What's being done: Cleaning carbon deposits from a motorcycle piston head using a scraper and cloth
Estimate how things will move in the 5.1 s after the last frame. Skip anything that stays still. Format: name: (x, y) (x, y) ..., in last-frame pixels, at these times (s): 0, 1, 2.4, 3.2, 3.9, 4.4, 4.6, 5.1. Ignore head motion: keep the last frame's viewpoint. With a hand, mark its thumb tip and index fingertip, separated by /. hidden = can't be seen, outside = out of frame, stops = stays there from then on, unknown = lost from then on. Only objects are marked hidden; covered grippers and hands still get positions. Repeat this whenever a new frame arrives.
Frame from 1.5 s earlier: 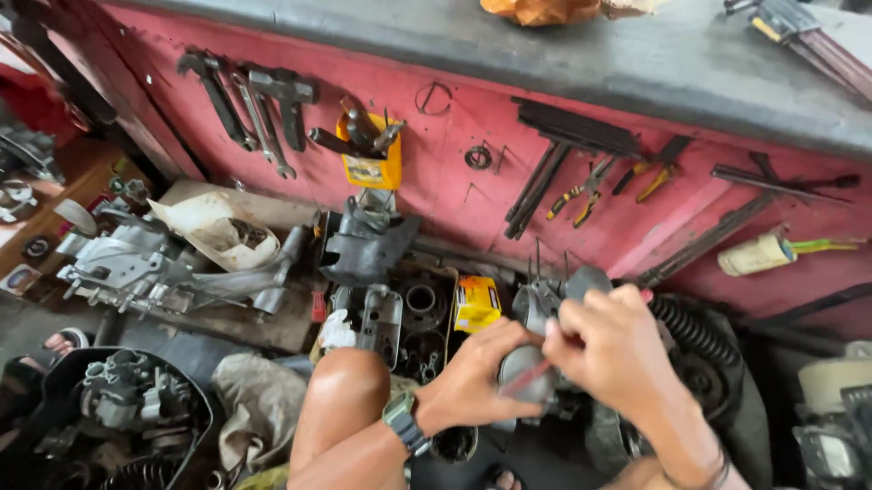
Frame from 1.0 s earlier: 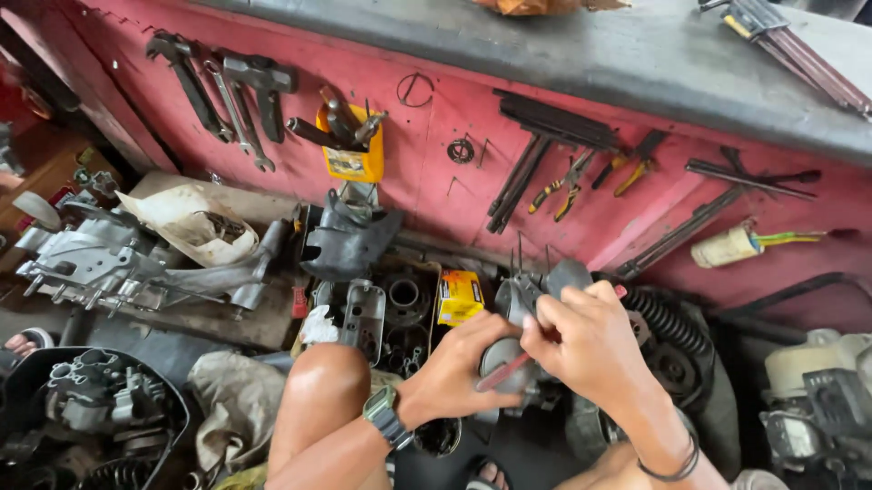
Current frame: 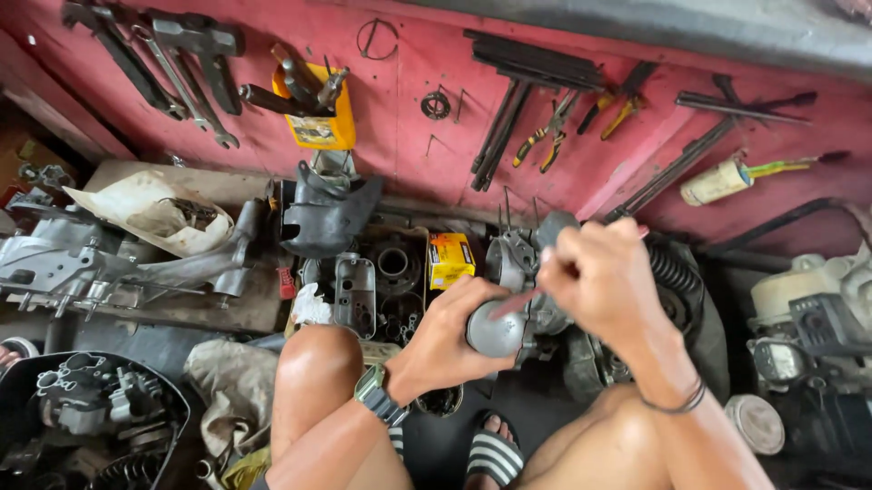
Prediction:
thin red scraper blade: (553, 282) (553, 288) (558, 278) (539, 308) (580, 282) (555, 289) (536, 308) (550, 300)
right hand: (535, 257)/(567, 280) (540, 267)/(569, 286) (536, 261)/(566, 280) (539, 278)/(562, 293) (556, 263)/(584, 284) (538, 263)/(571, 285) (526, 271)/(557, 293) (544, 263)/(573, 287)

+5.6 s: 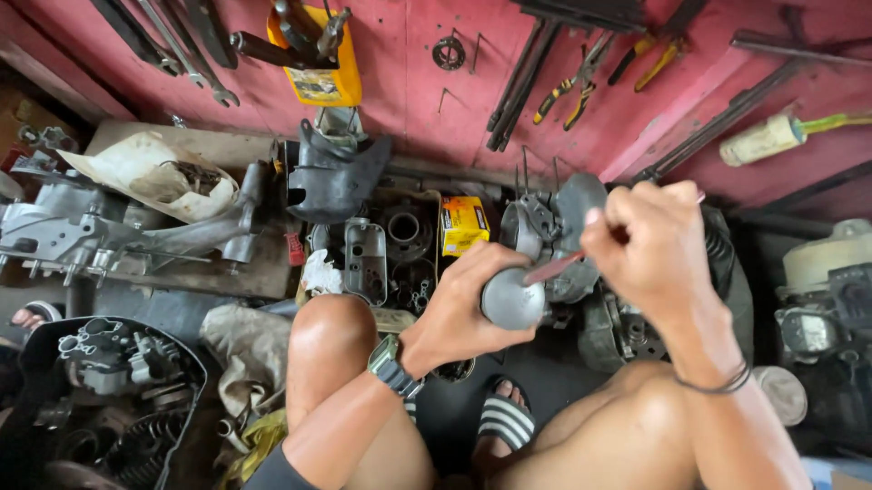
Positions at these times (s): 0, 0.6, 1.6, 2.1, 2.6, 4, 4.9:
thin red scraper blade: (599, 246) (577, 258) (571, 262) (549, 285) (570, 276) (600, 259) (586, 274)
right hand: (584, 224)/(609, 245) (563, 227)/(599, 253) (550, 237)/(587, 262) (538, 247)/(575, 274) (562, 241)/(591, 268) (577, 235)/(612, 261) (571, 240)/(608, 268)

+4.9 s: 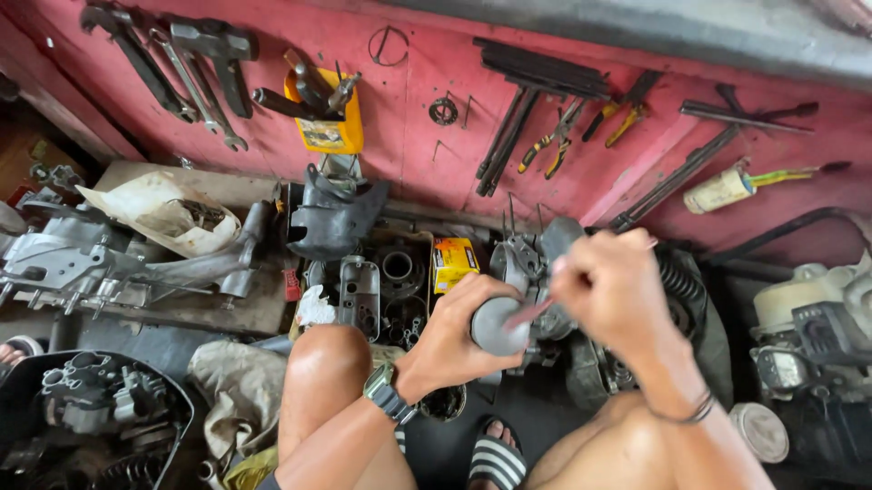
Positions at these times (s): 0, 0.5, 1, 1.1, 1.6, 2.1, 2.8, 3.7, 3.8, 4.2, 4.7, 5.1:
thin red scraper blade: (565, 293) (578, 278) (549, 297) (579, 275) (551, 296) (543, 313) (570, 286) (584, 275) (559, 301) (556, 296) (554, 309) (569, 288)
right hand: (551, 262)/(584, 287) (558, 257)/(583, 279) (538, 268)/(568, 291) (556, 254)/(583, 276) (538, 267)/(570, 290) (538, 275)/(565, 299) (549, 265)/(578, 284) (561, 258)/(589, 280) (548, 266)/(577, 290) (541, 266)/(572, 290) (543, 271)/(572, 293) (547, 265)/(579, 287)

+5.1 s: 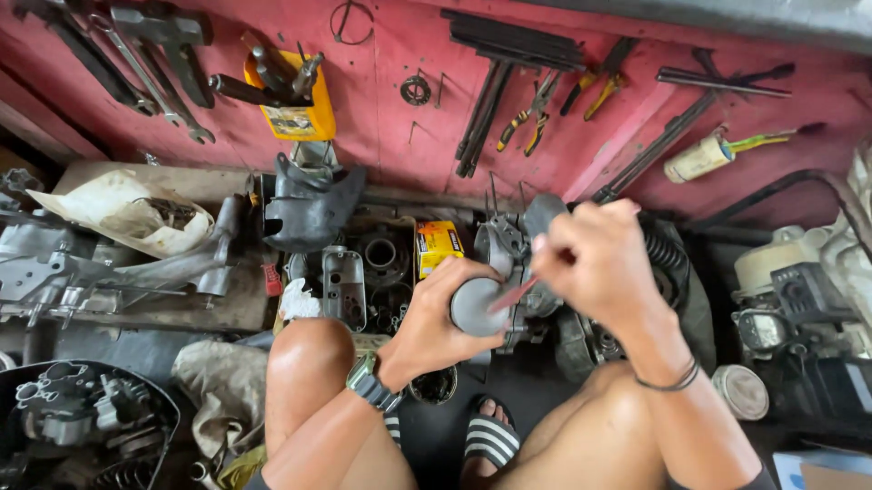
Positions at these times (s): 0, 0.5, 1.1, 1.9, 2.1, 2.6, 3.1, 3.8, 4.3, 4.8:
round gray metal piston: (478, 306) (480, 306) (481, 305) (485, 313) (486, 304) (485, 309) (484, 314) (490, 313) (494, 317) (496, 319)
thin red scraper blade: (550, 268) (528, 288) (539, 270) (534, 274) (552, 246) (521, 277) (531, 276) (526, 286) (544, 272) (563, 264)
right hand: (528, 247)/(561, 267) (516, 254)/(550, 277) (526, 243)/(555, 261) (516, 245)/(548, 265) (525, 235)/(553, 254) (506, 246)/(538, 267) (518, 246)/(547, 268) (516, 260)/(541, 274) (531, 249)/(554, 266) (541, 245)/(563, 261)

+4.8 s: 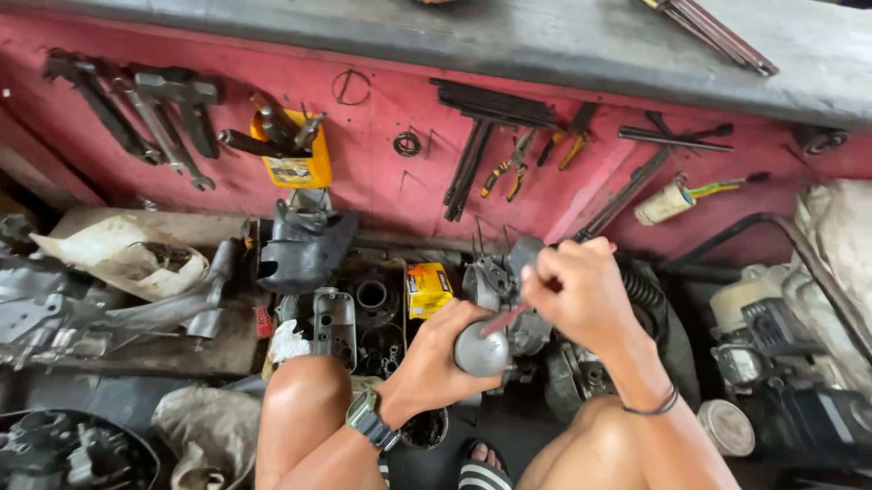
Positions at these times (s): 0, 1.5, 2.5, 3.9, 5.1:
thin red scraper blade: (540, 297) (537, 300) (525, 313) (537, 295) (536, 290)

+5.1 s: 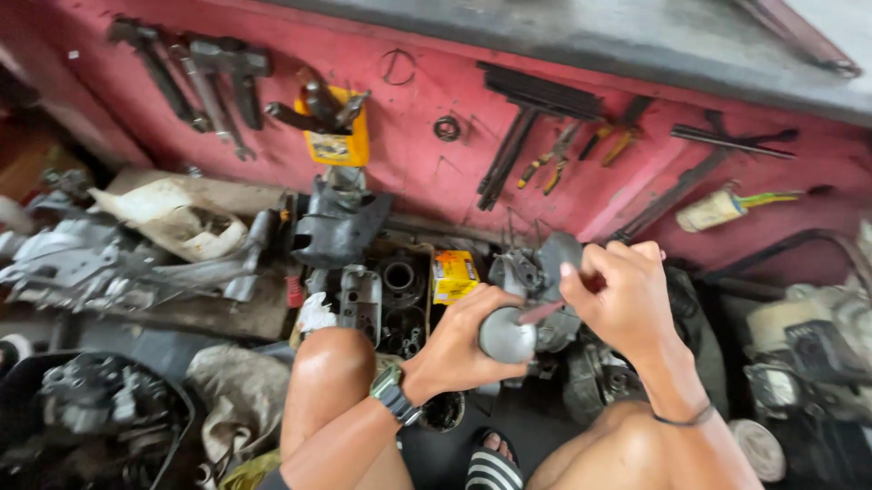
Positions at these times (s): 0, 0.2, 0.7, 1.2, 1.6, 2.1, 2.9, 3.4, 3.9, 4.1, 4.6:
thin red scraper blade: (579, 291) (560, 314) (544, 324) (589, 293) (557, 327) (574, 309) (570, 312) (543, 324) (574, 296) (567, 300) (545, 319)
right hand: (551, 279)/(585, 298) (534, 293)/(571, 309) (531, 303)/(554, 313) (566, 279)/(591, 295) (545, 303)/(571, 316) (553, 296)/(581, 304) (549, 296)/(577, 309) (532, 298)/(558, 311) (558, 279)/(583, 295) (546, 285)/(572, 300) (528, 300)/(559, 311)

